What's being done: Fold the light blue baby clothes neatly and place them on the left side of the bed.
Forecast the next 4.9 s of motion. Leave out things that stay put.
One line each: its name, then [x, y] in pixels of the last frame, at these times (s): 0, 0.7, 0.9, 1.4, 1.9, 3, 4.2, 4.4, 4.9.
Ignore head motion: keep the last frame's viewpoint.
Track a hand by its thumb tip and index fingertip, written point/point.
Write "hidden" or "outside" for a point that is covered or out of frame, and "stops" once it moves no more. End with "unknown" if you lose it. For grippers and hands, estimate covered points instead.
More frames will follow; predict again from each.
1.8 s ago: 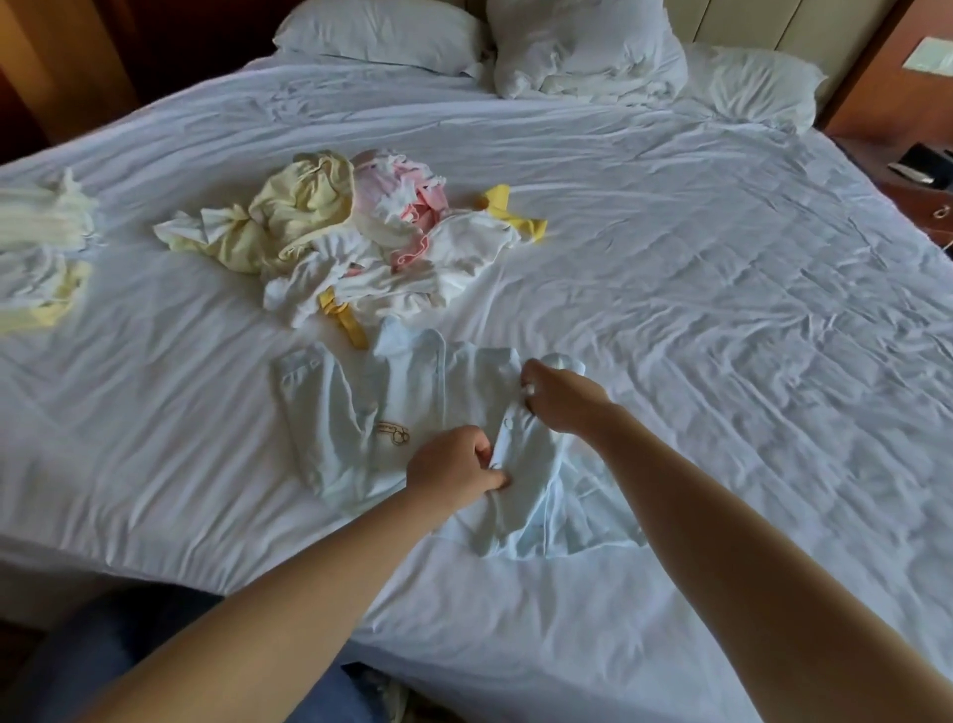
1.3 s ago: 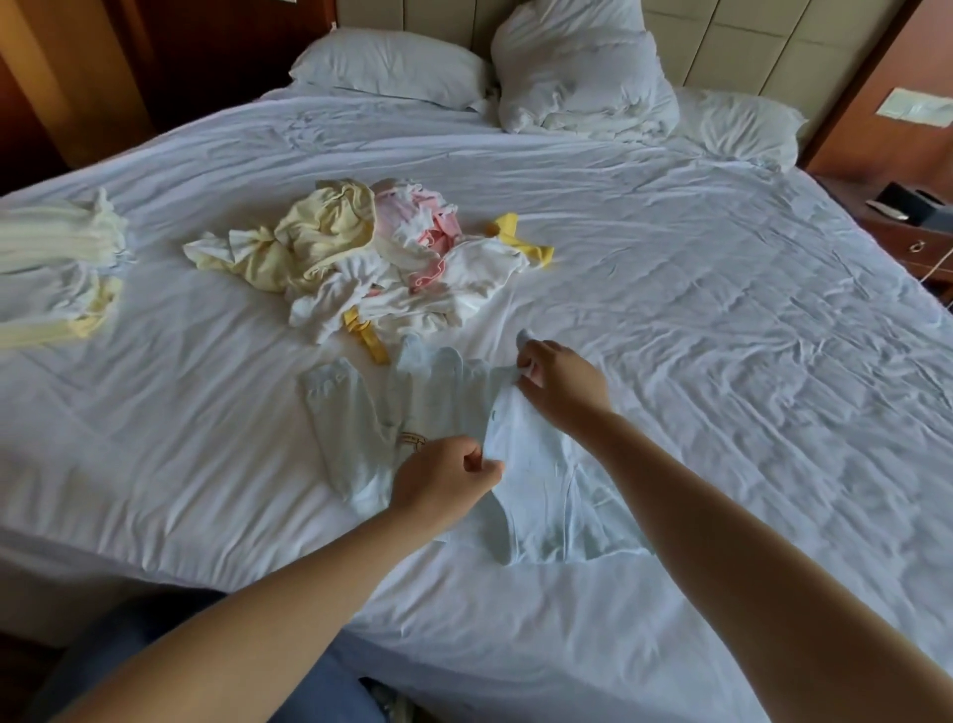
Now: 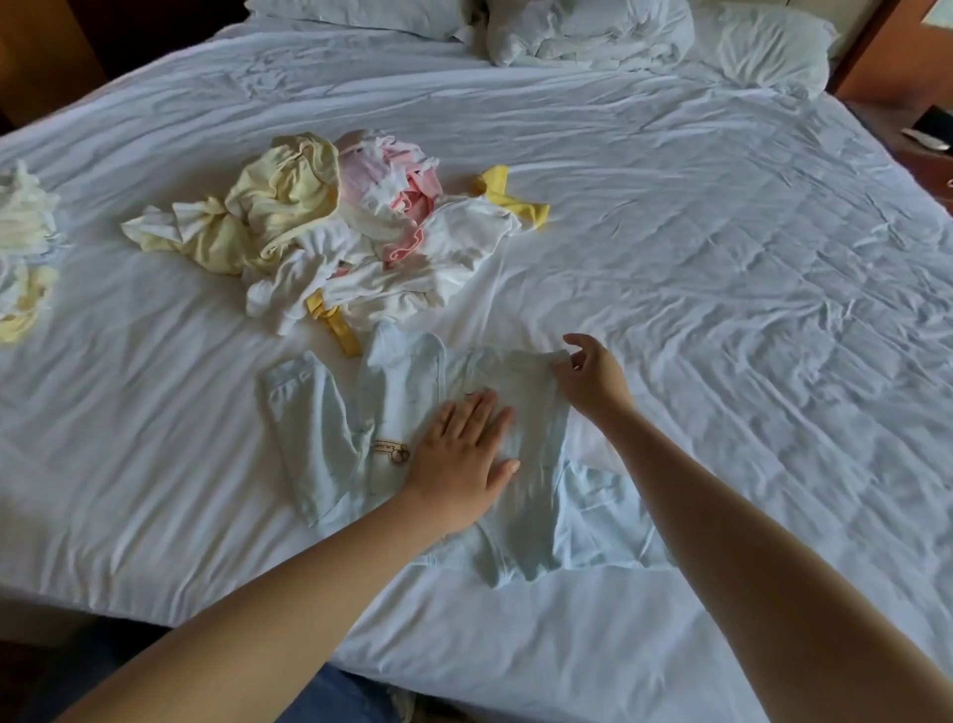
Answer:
light blue baby shirt: [459, 455] [458, 454] [458, 458] [463, 460] [464, 474] [432, 462] [472, 472] [465, 469] [452, 454]
left hand: [514, 458]/[507, 401] [524, 601]/[513, 562] [523, 577]/[508, 572] [554, 587]/[518, 577] [450, 532]/[460, 508] [387, 471]/[373, 489] [379, 477]/[397, 456] [321, 484]/[331, 473] [312, 497]/[324, 477]
right hand: [559, 357]/[564, 336] [631, 489]/[638, 488] [647, 485]/[652, 486] [653, 500]/[620, 461] [569, 512]/[563, 468] [442, 358]/[434, 355] [448, 454]/[455, 385] [395, 417]/[379, 378] [295, 386]/[270, 360]

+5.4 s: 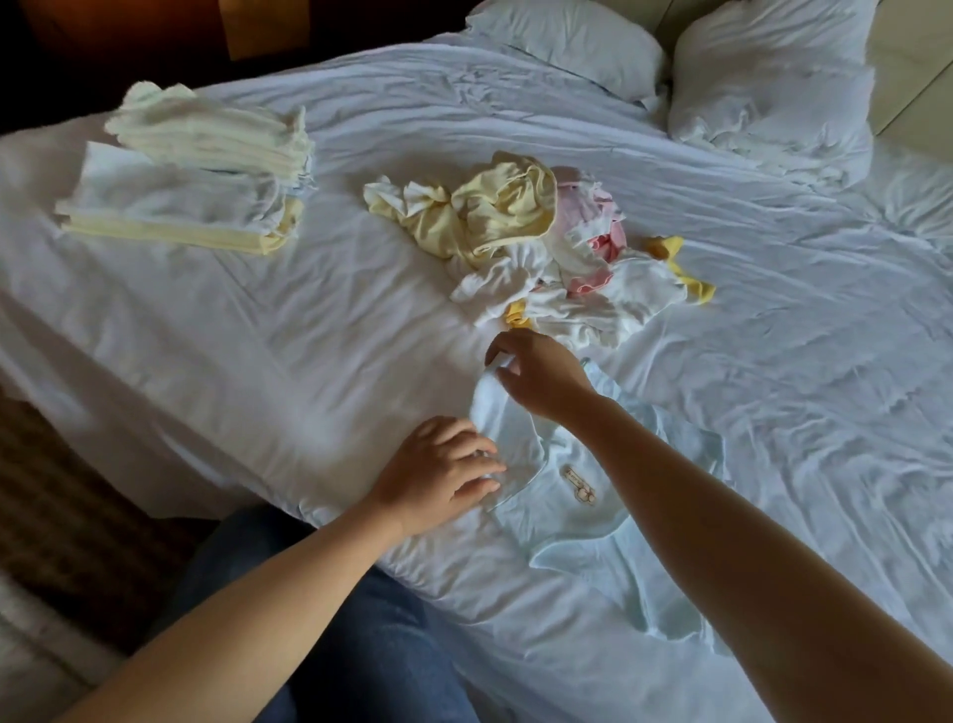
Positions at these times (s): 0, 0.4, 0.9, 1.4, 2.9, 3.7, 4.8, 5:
light blue baby shirt: [610, 492] [630, 515] [632, 507] [630, 499] [611, 490] [643, 508] [624, 497] [619, 496]
left hand: [495, 478]/[500, 465] [519, 470]/[522, 434] [567, 542]/[555, 530] [588, 532]/[593, 467] [721, 636]/[722, 585] [624, 496]/[625, 498] [583, 561]/[601, 496] [544, 573]/[576, 512]
right hand: [501, 365]/[486, 360] [606, 412]/[591, 405] [655, 580]/[635, 558] [642, 567]/[648, 508] [826, 665]/[850, 621] [717, 563]/[693, 537] [667, 615]/[663, 539] [665, 644]/[664, 564]

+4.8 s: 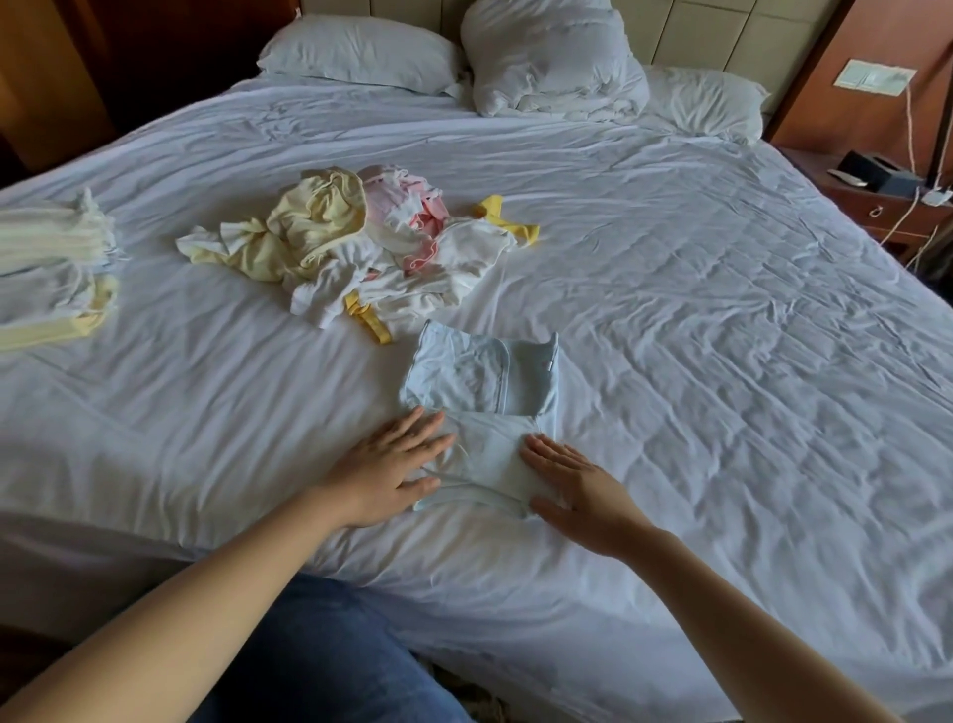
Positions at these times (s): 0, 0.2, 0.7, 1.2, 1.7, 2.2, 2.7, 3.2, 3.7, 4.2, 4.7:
light blue baby shirt: [479, 420] [475, 421] [476, 421] [485, 438] [491, 393] [493, 395] [492, 397] [489, 400] [471, 383] [224, 324] outside
left hand: [445, 481]/[455, 426] [418, 506]/[437, 447] [398, 487]/[426, 461] [401, 456]/[389, 456] [437, 359]/[416, 343] [439, 361]/[450, 332] [477, 399]/[459, 354] [436, 383]/[432, 353] [410, 373]/[420, 344] [128, 322]/[144, 280] outside
right hand: [532, 496]/[521, 440] [543, 521]/[525, 459] [546, 498]/[527, 478] [570, 464]/[578, 488] [576, 359]/[571, 364] [543, 355]/[545, 334] [505, 404]/[514, 369] [533, 404]/[542, 378] [522, 388]/[524, 356] [294, 321]/[299, 286] [40, 246]/[36, 222]

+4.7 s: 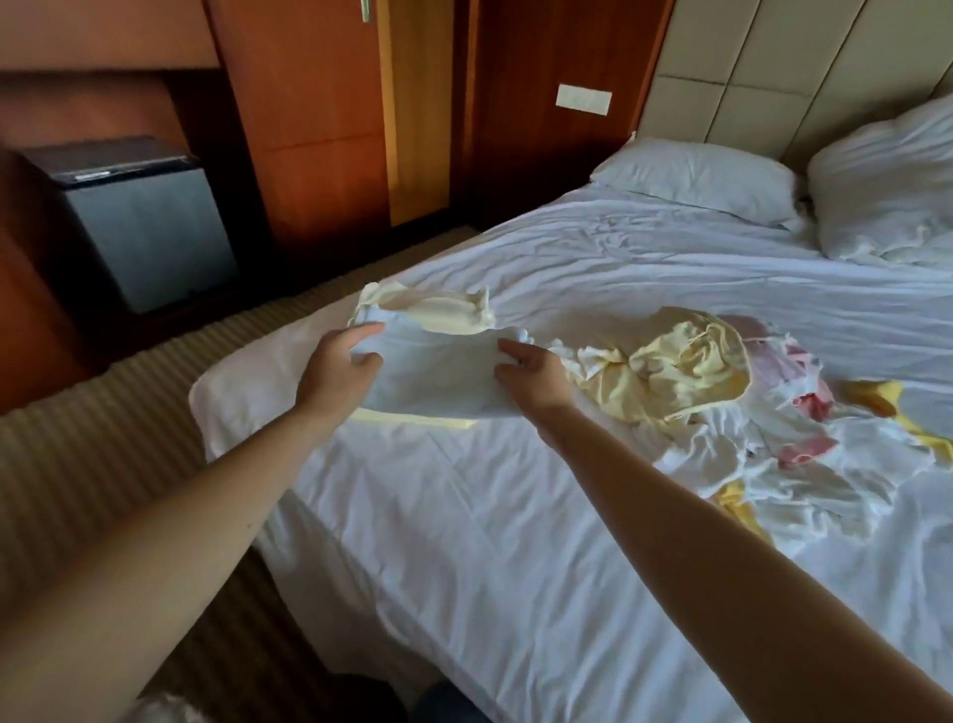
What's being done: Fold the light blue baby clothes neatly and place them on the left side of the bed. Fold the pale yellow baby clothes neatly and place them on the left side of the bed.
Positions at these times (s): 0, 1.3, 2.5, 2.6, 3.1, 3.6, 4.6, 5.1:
light blue baby shirt: [436, 370] [403, 372] stops
pale yellow baby romper: [689, 365] [689, 365] [680, 354] [684, 352] [741, 459] [795, 661] outside outside
left hand: [370, 359]/[382, 328] [414, 397]/[415, 374] [639, 414]/[643, 403] [643, 411]/[644, 393] [688, 464]/[704, 416] [737, 677]/[729, 634] outside outside
right hand: [502, 372]/[498, 345] [469, 411]/[463, 384] [664, 393]/[664, 388] [666, 388]/[670, 386] [805, 449]/[789, 460] [829, 693]/outside outside outside

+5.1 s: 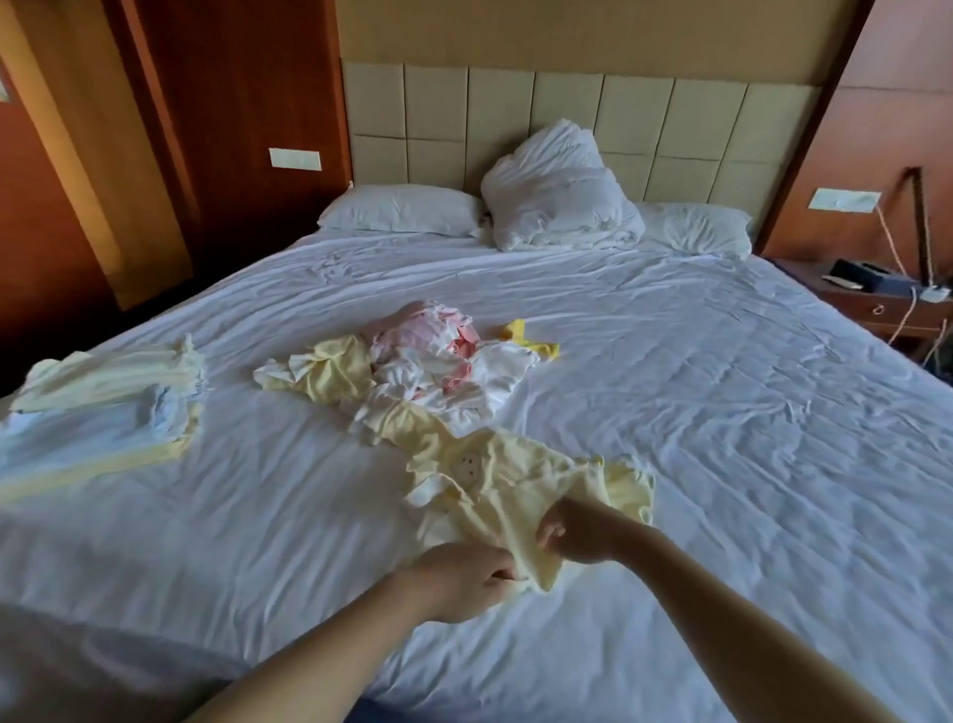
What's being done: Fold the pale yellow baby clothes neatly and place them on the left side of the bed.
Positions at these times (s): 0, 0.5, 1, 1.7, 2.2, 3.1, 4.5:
pale yellow baby romper: [521, 492] [521, 503] [542, 520] [534, 536] [540, 506] [537, 512] [570, 356]
left hand: [506, 578]/[484, 585] [424, 529]/[428, 503] [482, 537]/[458, 550] [462, 575]/[454, 600] [433, 444]/[449, 461] [452, 470]/[443, 464] [519, 227]/[506, 246]
right hand: [555, 540]/[536, 546] [494, 556]/[476, 529] [589, 536]/[556, 530] [548, 594]/[550, 594] [573, 496]/[559, 490] [535, 499]/[553, 479] [705, 249]/[692, 243]

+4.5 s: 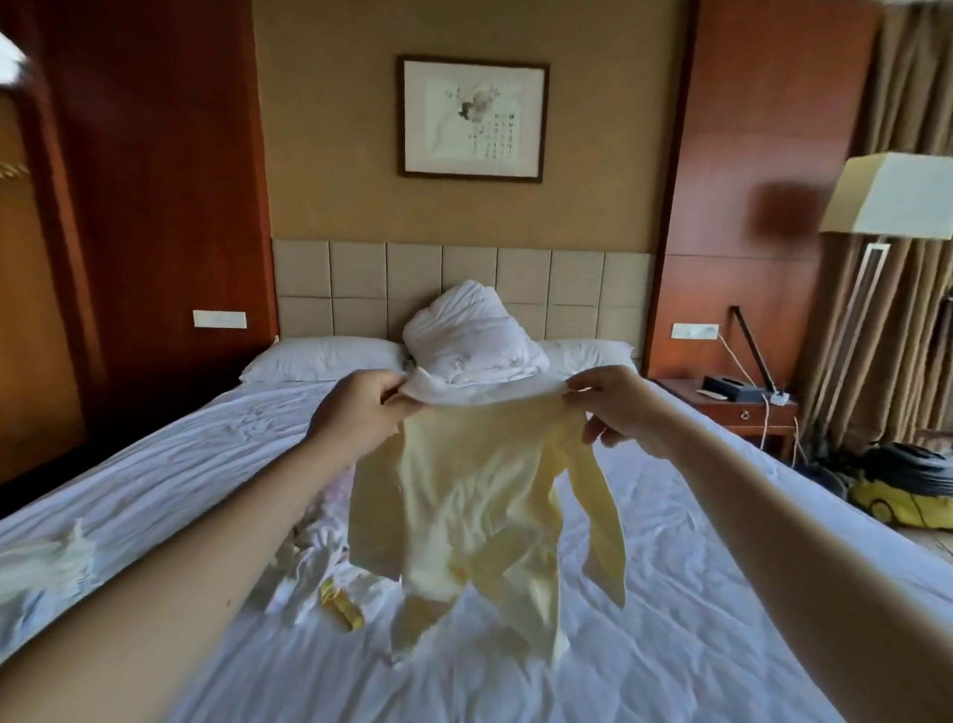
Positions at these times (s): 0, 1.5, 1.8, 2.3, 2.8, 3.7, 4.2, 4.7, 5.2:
pale yellow baby romper: [479, 499] [536, 361] [524, 498] [513, 615] [516, 621] [515, 626] [513, 622] [516, 618] [515, 605]
left hand: [427, 394]/[416, 411] [468, 299]/[473, 293] [457, 526]/[465, 519] outside outside outside outside/[509, 707] outside [566, 669]/[567, 674]
right hand: [570, 401]/[559, 398] [607, 301]/[596, 293] [587, 487]/[579, 491] outside outside outside outside/[546, 701] outside/[601, 682] [607, 669]/[590, 656]

